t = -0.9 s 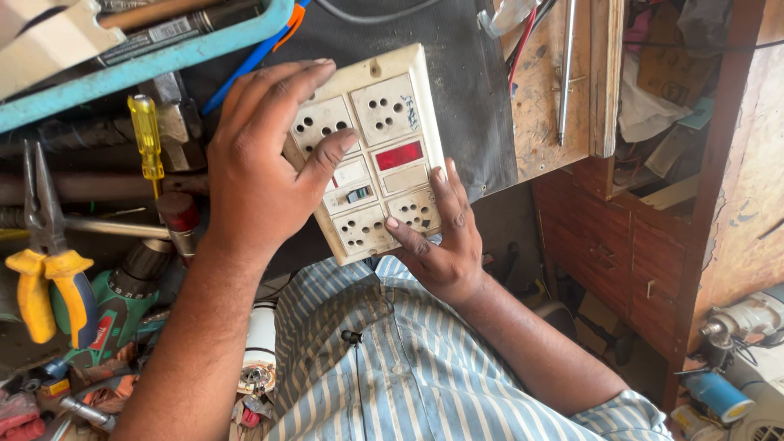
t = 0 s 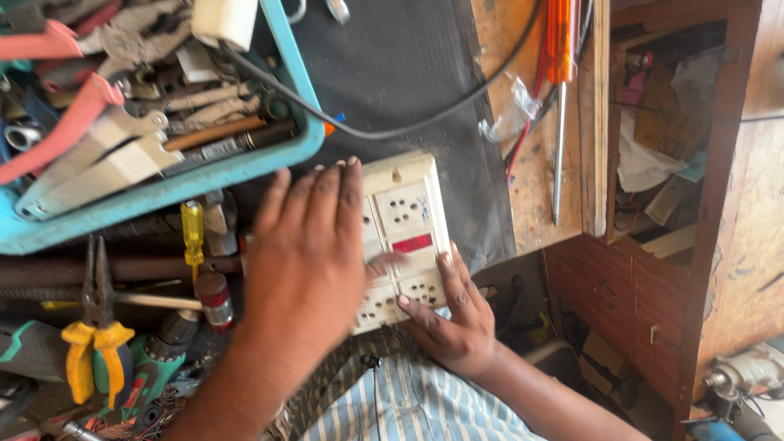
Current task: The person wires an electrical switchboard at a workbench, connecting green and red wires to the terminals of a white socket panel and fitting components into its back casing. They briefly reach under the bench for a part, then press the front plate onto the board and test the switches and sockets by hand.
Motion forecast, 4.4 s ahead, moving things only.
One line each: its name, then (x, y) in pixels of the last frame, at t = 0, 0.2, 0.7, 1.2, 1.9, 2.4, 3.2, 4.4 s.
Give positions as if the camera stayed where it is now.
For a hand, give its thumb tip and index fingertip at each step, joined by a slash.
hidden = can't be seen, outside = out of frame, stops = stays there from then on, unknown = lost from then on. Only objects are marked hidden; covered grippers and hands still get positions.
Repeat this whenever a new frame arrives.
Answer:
white switchboard with sockets: (374, 245) (376, 243) (373, 242) (376, 235) (372, 222) (377, 225) (377, 224) (375, 230)
left hand: (394, 255)/(347, 164) (417, 298)/(344, 157) (415, 290)/(365, 163) (398, 284)/(406, 193) (385, 229)/(395, 168) (394, 238)/(402, 172) (394, 240)/(402, 174) (395, 276)/(407, 186)
right hand: (401, 318)/(400, 297) (419, 319)/(405, 302) (427, 322)/(425, 302) (476, 274)/(467, 257) (581, 168)/(583, 157) (389, 153)/(386, 136) (399, 168)/(376, 154) (579, 129)/(582, 113)

